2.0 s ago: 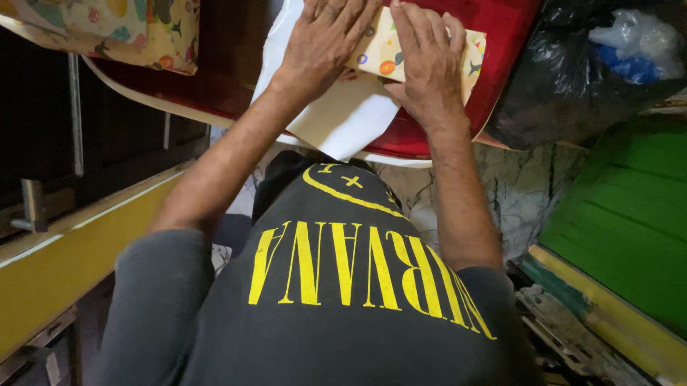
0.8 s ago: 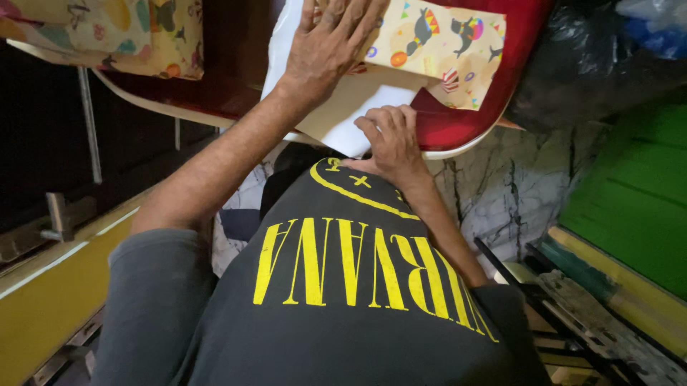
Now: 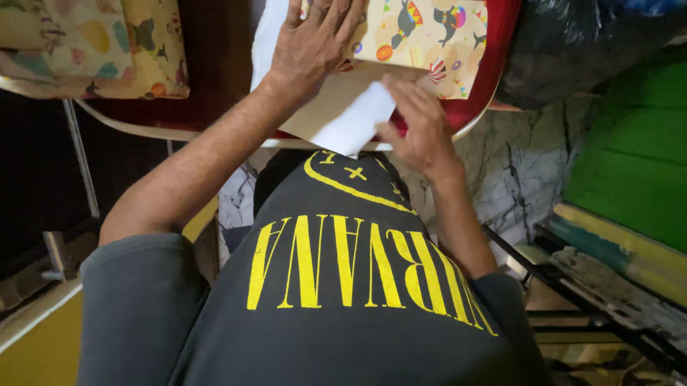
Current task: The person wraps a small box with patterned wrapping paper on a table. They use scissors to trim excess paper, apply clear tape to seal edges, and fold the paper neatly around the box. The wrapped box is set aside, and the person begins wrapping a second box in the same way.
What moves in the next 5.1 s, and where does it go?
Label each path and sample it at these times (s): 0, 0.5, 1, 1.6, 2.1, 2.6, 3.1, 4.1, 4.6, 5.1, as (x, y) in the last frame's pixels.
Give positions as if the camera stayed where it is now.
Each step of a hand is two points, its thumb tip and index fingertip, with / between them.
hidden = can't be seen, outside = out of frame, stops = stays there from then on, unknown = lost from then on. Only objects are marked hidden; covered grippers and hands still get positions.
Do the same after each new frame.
small box in patterned wrapping paper: (378, 43) (385, 44) (386, 48) (385, 47) (377, 41) (370, 37) (364, 41) (360, 38) (364, 33) (366, 35)
left hand: (335, 39)/outside (340, 57)/outside (352, 62)/(358, 9) (350, 61)/(357, 5) (349, 65)/outside (319, 50)/(324, 28) (311, 64)/outside (294, 61)/outside (336, 47)/(322, 4) (325, 29)/(322, 12)
right hand: (376, 120)/(390, 84) (388, 141)/(386, 111) (365, 148)/(361, 119) (391, 115)/(390, 103) (392, 62)/(391, 46) (384, 57)/(393, 48) (386, 57)/(397, 48) (387, 40)/(402, 31) (396, 32)/(407, 27) (404, 26)/(413, 24)

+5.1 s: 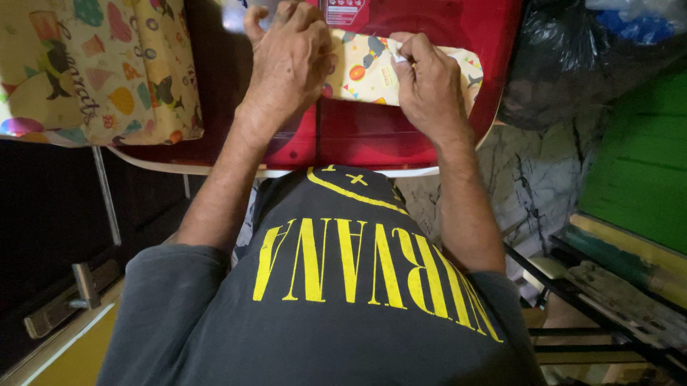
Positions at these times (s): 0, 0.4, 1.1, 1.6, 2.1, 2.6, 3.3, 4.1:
small box in patterned wrapping paper: (365, 66) (363, 67) (365, 66) (364, 67) (383, 68) (391, 72) (392, 55) (385, 66)
left hand: (328, 63)/(324, 49) (328, 62)/(322, 52) (329, 60)/(323, 52) (335, 56)/(325, 11) (376, 114)/(392, 33) (376, 108)/(399, 33) (391, 94)/(385, 14) (377, 3)/(402, 27)
right hand: (399, 57)/(407, 55) (396, 45)/(409, 43) (396, 61)/(392, 34) (393, 52)/(395, 41) (431, 45)/(427, 13) (432, 102)/(447, 77) (440, 114)/(508, 79) (409, 62)/(432, 18)

